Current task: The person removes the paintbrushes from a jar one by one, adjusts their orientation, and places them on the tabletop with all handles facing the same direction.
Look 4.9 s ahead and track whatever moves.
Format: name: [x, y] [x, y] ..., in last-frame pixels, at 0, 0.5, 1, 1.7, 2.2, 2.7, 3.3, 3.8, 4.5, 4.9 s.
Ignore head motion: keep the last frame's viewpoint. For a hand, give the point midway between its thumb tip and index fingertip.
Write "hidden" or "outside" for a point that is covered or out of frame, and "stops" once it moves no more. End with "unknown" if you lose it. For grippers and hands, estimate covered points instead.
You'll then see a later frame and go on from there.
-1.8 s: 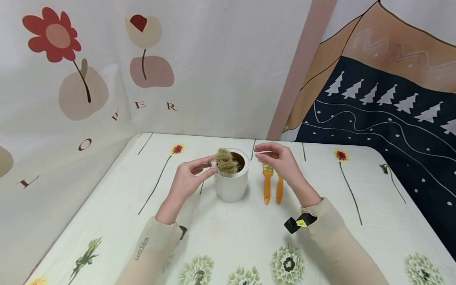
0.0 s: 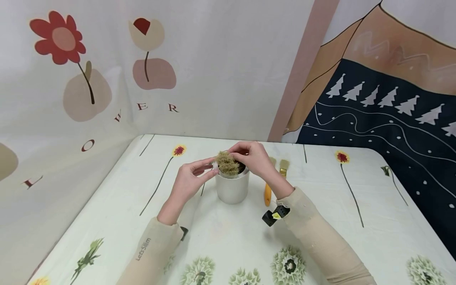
narrow paintbrush with orange handle: [225, 158] [226, 157] [231, 153] [240, 150] [243, 145] [249, 140] [258, 134] [269, 132] [281, 136] [288, 140]
right hand: [222, 154] [224, 151] [229, 145] [238, 134] [245, 128] [254, 121] [268, 112] [280, 110] [292, 116] [298, 119]

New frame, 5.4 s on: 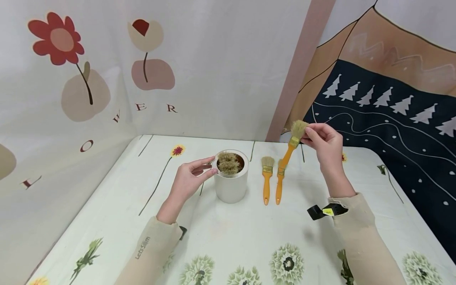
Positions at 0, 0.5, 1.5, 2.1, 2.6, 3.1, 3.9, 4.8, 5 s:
narrow paintbrush with orange handle: hidden [298, 159] [294, 175] [293, 179] stops
right hand: [301, 127] [302, 136] [296, 157] [294, 161] [298, 159] [294, 152] [278, 144] [249, 149] [242, 152]

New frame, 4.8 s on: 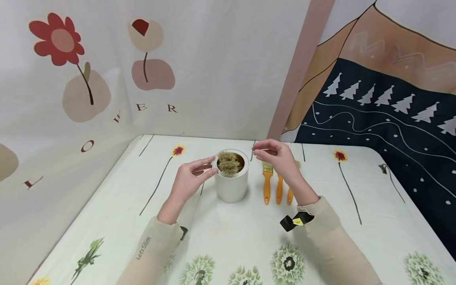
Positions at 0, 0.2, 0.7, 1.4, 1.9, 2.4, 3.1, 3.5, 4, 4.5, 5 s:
wide paintbrush with orange handle: [228, 162] [228, 162] [228, 162] [227, 161] [232, 156] [241, 147] [264, 130] [282, 131] [301, 137] [310, 149] [311, 163]
right hand: [249, 148] [242, 151] [226, 155] [224, 156] [232, 144] [247, 128] [281, 107] [299, 107] [314, 114] [319, 126] [318, 141]

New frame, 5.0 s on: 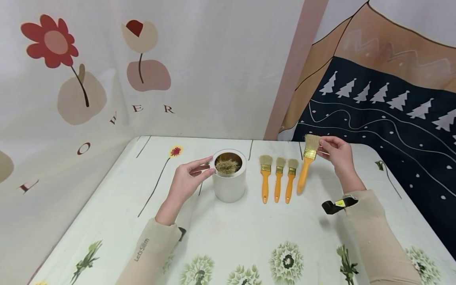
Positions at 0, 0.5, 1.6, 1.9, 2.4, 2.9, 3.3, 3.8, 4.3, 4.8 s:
wide paintbrush with orange handle: [308, 162] [306, 170] [304, 177] stops
right hand: [315, 139] [311, 150] [307, 159] [309, 157] [303, 150] [290, 146] [273, 146] [248, 149] [224, 161] [220, 162]

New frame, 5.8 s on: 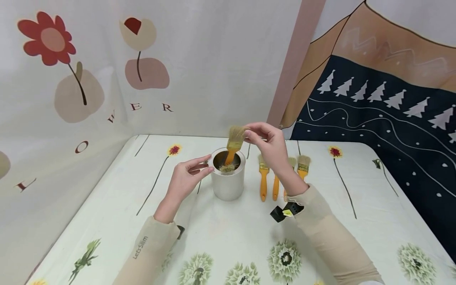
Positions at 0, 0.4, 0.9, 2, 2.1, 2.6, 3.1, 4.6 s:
wide paintbrush with orange handle: [232, 150] [247, 135] [270, 129] [315, 144] [318, 147] [320, 157] [320, 168] [315, 176]
right hand: [239, 131] [260, 114] [288, 104] [327, 120] [329, 122] [330, 134] [327, 146] [319, 155]

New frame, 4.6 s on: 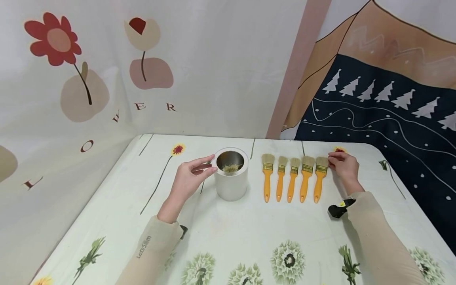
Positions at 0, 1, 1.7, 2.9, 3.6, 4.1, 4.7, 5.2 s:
right hand: [324, 156] [319, 149] [308, 151] [274, 155] [248, 158] [232, 163] [225, 168] [224, 170]

